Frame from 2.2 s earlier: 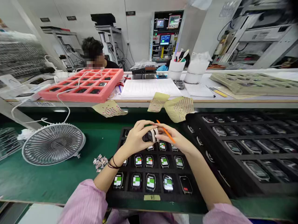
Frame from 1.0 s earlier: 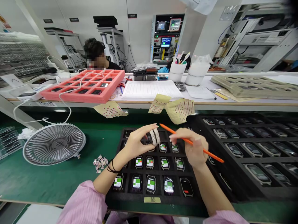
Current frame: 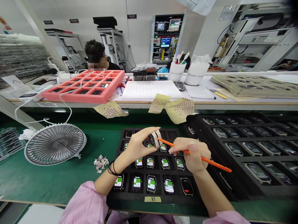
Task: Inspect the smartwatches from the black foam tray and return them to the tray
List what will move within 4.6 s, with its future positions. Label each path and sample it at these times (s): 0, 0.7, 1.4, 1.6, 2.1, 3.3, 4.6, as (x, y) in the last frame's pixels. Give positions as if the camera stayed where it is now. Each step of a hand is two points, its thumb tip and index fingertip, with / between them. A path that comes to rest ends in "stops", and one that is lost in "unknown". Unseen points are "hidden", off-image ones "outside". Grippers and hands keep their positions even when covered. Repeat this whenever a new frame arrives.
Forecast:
orange stick tool: (194, 155) (201, 144) (177, 132) (178, 132) (181, 132) (156, 140) (139, 142)
silver smartwatch: (154, 140) (155, 139) (156, 135) (157, 136) (146, 125) (149, 136) (149, 136)
silver smartwatch: (159, 138) (160, 137) (163, 131) (163, 131) (162, 133) hidden (161, 136)
left hand: (155, 144)/(161, 130) (155, 143)/(161, 130) (160, 143)/(159, 127) (160, 144)/(159, 128) (152, 132)/(145, 118) (132, 136)/(130, 139) (130, 152)/(130, 143)
right hand: (189, 144)/(170, 153) (189, 133)/(176, 144) (160, 134)/(173, 135) (161, 134)/(172, 135) (164, 130)/(176, 134) (149, 138)/(153, 142) (136, 141)/(134, 142)

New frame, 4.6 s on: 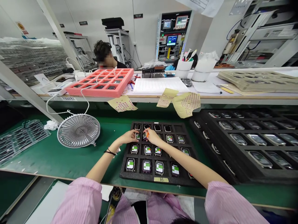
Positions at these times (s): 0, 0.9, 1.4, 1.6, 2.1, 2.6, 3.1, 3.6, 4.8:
orange stick tool: (147, 133) (179, 121) (177, 120) (177, 120) (180, 120) (178, 120) (178, 120) (179, 120) (180, 120)
silver smartwatch: (137, 136) (158, 119) (159, 119) (159, 119) (160, 117) (156, 115) (157, 116) (158, 116) (156, 120)
purple smartwatch: (145, 136) (166, 121) (166, 121) (166, 121) (168, 121) (166, 119) (166, 120) (167, 121) (170, 123)
left hand: (140, 141)/(139, 134) (160, 116)/(159, 116) (161, 116)/(159, 116) (162, 117)/(159, 117) (161, 125)/(162, 113) (160, 119)/(157, 112) (159, 115)/(158, 112) (159, 115)/(159, 113) (159, 114)/(158, 117)
right hand: (144, 132)/(142, 133) (167, 120)/(164, 118) (167, 120)/(164, 118) (167, 120)/(164, 118) (170, 117)/(166, 117) (168, 122)/(166, 116) (167, 123)/(165, 116) (167, 121)/(166, 118) (169, 117)/(168, 120)

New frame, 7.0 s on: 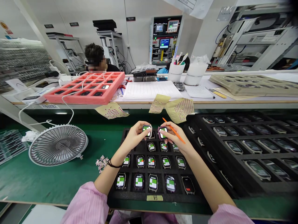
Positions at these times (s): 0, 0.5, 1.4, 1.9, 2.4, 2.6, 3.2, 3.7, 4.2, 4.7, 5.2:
orange stick tool: (174, 131) (174, 130) (175, 129) (174, 129) (171, 133) (169, 136) (174, 139) (174, 139) (174, 140) (177, 141) (200, 142)
silver smartwatch: (147, 131) (149, 130) (148, 129) (147, 128) (153, 134) (154, 137) (155, 140) (156, 141) (157, 142) (157, 143) (154, 140)
left hand: (153, 129)/(150, 127) (150, 126)/(152, 122) (149, 126)/(151, 120) (150, 128)/(150, 120) (157, 141)/(158, 127) (155, 141)/(159, 130) (158, 143)/(161, 132) (158, 145)/(163, 133) (157, 144)/(163, 134) (157, 146)/(164, 134) (155, 145)/(161, 131)
right hand: (160, 131)/(162, 128) (164, 126)/(161, 127) (164, 127)/(162, 126) (160, 133)/(161, 125) (162, 128)/(157, 127) (158, 133)/(153, 128) (160, 141)/(153, 134) (161, 143)/(155, 135) (160, 144)/(153, 134) (163, 145)/(154, 134) (205, 132)/(178, 138)

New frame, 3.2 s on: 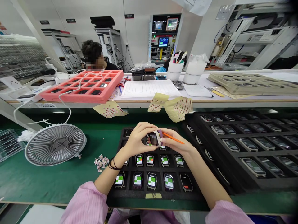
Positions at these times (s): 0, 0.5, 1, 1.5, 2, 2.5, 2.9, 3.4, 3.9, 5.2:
orange stick tool: (172, 138) (172, 138) (173, 139) (175, 139) (199, 140) (198, 149) (196, 152) (195, 150) (171, 135) (178, 132)
silver smartwatch: (154, 139) (155, 140) (156, 141) (156, 142) (153, 139) (154, 138) (155, 139) (154, 139) (154, 136) (150, 130)
left hand: (156, 142)/(160, 131) (156, 144)/(162, 132) (156, 143)/(162, 132) (156, 145)/(162, 133) (154, 143)/(159, 130) (152, 144)/(158, 128) (154, 144)/(160, 129) (153, 144)/(160, 129) (153, 139)/(157, 130) (156, 138)/(152, 123)
right hand: (159, 140)/(152, 133) (159, 142)/(154, 134) (159, 143)/(152, 133) (161, 143)/(153, 133) (204, 130)/(176, 136) (194, 136)/(172, 144) (191, 140)/(169, 148) (188, 138)/(168, 147) (154, 140)/(166, 137) (163, 131)/(172, 134)

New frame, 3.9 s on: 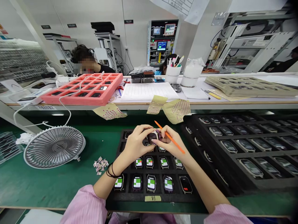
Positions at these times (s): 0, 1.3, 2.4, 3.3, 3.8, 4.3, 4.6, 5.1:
orange stick tool: (169, 137) (176, 134) (165, 141) (167, 144) (167, 143) (166, 141) (166, 129) (167, 129)
silver smartwatch: (153, 138) (149, 132) (124, 147) (124, 147) (124, 147) (124, 147) hidden hidden
purple smartwatch: (159, 134) (160, 132) (170, 136) (170, 135) (170, 135) hidden hidden hidden
silver smartwatch: (148, 147) (148, 147) (148, 147) (152, 148) (150, 146) (151, 139) (148, 134) (147, 133)
silver smartwatch: (162, 149) (162, 149) (162, 149) (161, 149) (160, 149) (161, 145) (158, 133) (157, 132)
left hand: (152, 141)/(156, 131) (154, 139)/(151, 125) (143, 146)/(143, 145) (151, 143)/(151, 145) (149, 139)/(150, 143) (150, 131)/(154, 133) (150, 132)/(151, 127) (147, 129)/(150, 127)
right hand: (153, 142)/(164, 138) (162, 133)/(171, 136) (160, 142)/(162, 143) (162, 141)/(162, 141) (161, 140)/(161, 140) (160, 137)/(158, 137) (158, 130)/(157, 126) (159, 129)/(155, 126)

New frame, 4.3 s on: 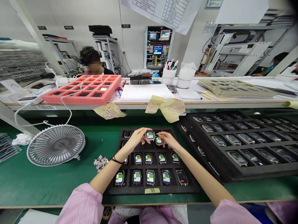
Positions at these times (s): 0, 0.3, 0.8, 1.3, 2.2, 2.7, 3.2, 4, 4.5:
orange stick tool: (163, 139) (163, 127) stops
silver smartwatch: (150, 135) (147, 129) (146, 129) (145, 128) (146, 129) (145, 127) (145, 127) (145, 128) (145, 132)
silver smartwatch: (159, 140) (156, 129) (156, 128) (156, 129) (157, 129) (155, 128) (155, 128) (156, 129) (158, 131)
left hand: (148, 129)/(152, 131) (149, 128)/(150, 124) (146, 126)/(149, 125) (149, 129)/(149, 125) (146, 126)/(149, 124) (149, 131)/(147, 123) (147, 126)/(147, 123) (148, 131)/(147, 124) (148, 126)/(149, 129)
right hand: (157, 135)/(156, 135) (156, 128)/(155, 124) (157, 126)/(153, 124) (156, 128)/(153, 125) (158, 126)/(155, 124) (157, 131)/(154, 123) (156, 132)/(153, 124) (155, 132)/(153, 124) (157, 127)/(154, 125)

